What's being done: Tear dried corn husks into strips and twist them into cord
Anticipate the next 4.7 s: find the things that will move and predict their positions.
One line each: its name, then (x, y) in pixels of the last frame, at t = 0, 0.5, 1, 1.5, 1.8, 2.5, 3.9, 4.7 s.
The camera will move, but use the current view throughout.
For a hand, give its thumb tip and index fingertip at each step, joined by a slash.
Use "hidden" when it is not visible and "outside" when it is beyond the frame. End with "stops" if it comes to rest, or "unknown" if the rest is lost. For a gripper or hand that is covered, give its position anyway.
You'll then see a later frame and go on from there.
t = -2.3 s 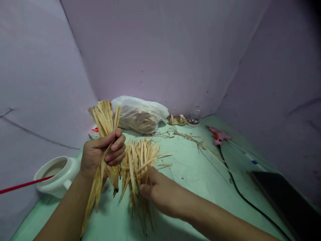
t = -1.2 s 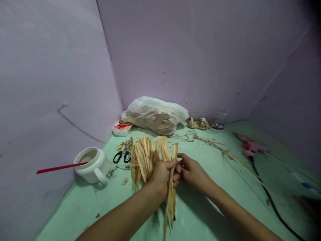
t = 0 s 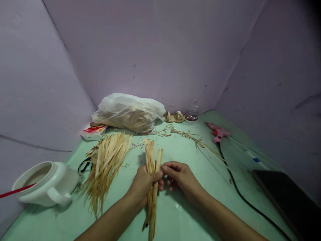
small bunch of thin corn husk strips: hidden hidden hidden hidden hidden hidden (179, 189) (174, 178)
left hand: (165, 172)/(163, 172) (168, 171)/(167, 178) (167, 174)/(167, 174) (166, 175)/(163, 173) (164, 174)/(162, 174) (167, 175)/(165, 176) (161, 165)/(159, 169) (164, 170)/(160, 173)
right hand: (161, 166)/(162, 172) (164, 164)/(167, 171) (163, 168)/(167, 173) (159, 171)/(165, 177) (160, 175)/(166, 177) (165, 178)/(167, 179) (163, 167)/(169, 170) (169, 172)/(173, 173)

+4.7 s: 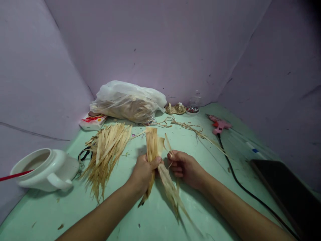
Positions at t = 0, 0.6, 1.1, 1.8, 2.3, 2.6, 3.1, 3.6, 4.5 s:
bunch of wide dried corn husks: (153, 163) (146, 156) (155, 163) (157, 166) (157, 164) (149, 158) (149, 159) (154, 163) (150, 159)
small bunch of thin corn husk strips: (175, 166) (213, 143) (178, 170) (176, 170) (177, 168) (183, 161) (241, 134) (176, 168) (176, 167)
left hand: (165, 158)/(161, 161) (157, 152)/(154, 156) (163, 155)/(164, 156) (166, 161)/(163, 161) (167, 162)/(165, 161) (162, 157)/(158, 160) (161, 155)/(157, 158) (166, 162)/(162, 158) (164, 158)/(159, 160)
right hand: (170, 160)/(174, 161) (212, 127)/(219, 129) (158, 159)/(166, 165) (162, 163)/(170, 167) (167, 162)/(170, 163) (180, 149)/(180, 148) (249, 122)/(239, 134) (159, 162)/(167, 165) (169, 160)/(172, 160)

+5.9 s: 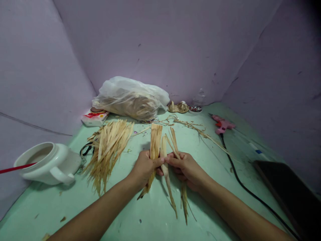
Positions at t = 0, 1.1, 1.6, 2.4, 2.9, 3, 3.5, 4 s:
bunch of wide dried corn husks: (156, 158) (148, 155) (156, 157) (159, 163) (158, 164) stops
small bunch of thin corn husk strips: (180, 166) (220, 141) (177, 170) (184, 165) stops
left hand: (169, 159)/(165, 160) (163, 153)/(157, 155) (170, 160)/(165, 162) (165, 152)/(166, 153) (164, 153)/(163, 152) (164, 153)/(163, 151) (165, 155)/(164, 152) (169, 159)/(167, 156)
right hand: (165, 158)/(171, 161) (214, 127)/(224, 130) (167, 161)/(163, 161) (168, 153)/(174, 157) (168, 156)/(174, 158) (169, 155)/(175, 157) (168, 154)/(176, 158) (166, 157)/(175, 163)

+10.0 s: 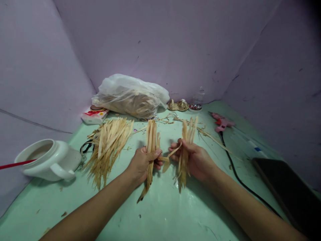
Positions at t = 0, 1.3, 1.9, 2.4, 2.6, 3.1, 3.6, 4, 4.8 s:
bunch of wide dried corn husks: (151, 155) (156, 159) (160, 162) (156, 158) (158, 159) (152, 156) (149, 155) (155, 159) (160, 164)
small bunch of thin corn husk strips: (185, 152) (183, 157) (186, 155) (182, 159) (180, 159) (180, 156) (196, 148) (181, 158) (182, 155)
left hand: (164, 151)/(160, 154) (168, 156)/(162, 159) (173, 162)/(165, 165) (169, 156)/(163, 159) (170, 157)/(164, 162) (165, 150)/(161, 154) (160, 148)/(156, 151) (170, 159)/(164, 160) (171, 158)/(168, 161)
right hand: (178, 140)/(180, 144) (167, 152)/(175, 156) (177, 141)/(176, 150) (165, 156)/(175, 159) (165, 158)/(174, 161) (170, 148)/(173, 154) (187, 136)/(191, 141) (167, 152)/(172, 157) (168, 150)/(173, 155)

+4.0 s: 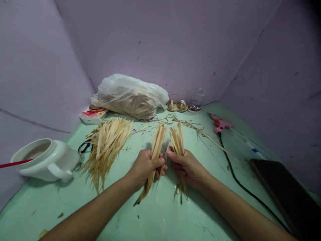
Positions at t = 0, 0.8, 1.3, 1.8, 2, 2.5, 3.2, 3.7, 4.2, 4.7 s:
bunch of wide dried corn husks: (154, 159) (159, 164) (157, 163) (156, 163) (157, 163) (157, 167) (155, 163) (155, 163) (150, 160) (156, 163)
small bunch of thin corn husk strips: (180, 158) (181, 156) (180, 156) (180, 156) (180, 156) (177, 156) (180, 156) (180, 155) (200, 143) (180, 158)
left hand: (169, 159)/(163, 160) (170, 158)/(167, 161) (169, 159)/(167, 153) (166, 156)/(166, 149) (168, 158)/(169, 151) (170, 163)/(166, 160) (162, 153)/(160, 147) (162, 152)/(157, 147) (158, 150)/(152, 151) (166, 155)/(162, 150)
right hand: (166, 152)/(171, 157) (167, 151)/(172, 156) (165, 153)/(172, 157) (165, 153)/(173, 155) (166, 154)/(172, 156) (164, 155)/(170, 161) (165, 154)/(170, 154) (167, 155)/(167, 154) (195, 132)/(196, 135) (164, 154)/(174, 159)

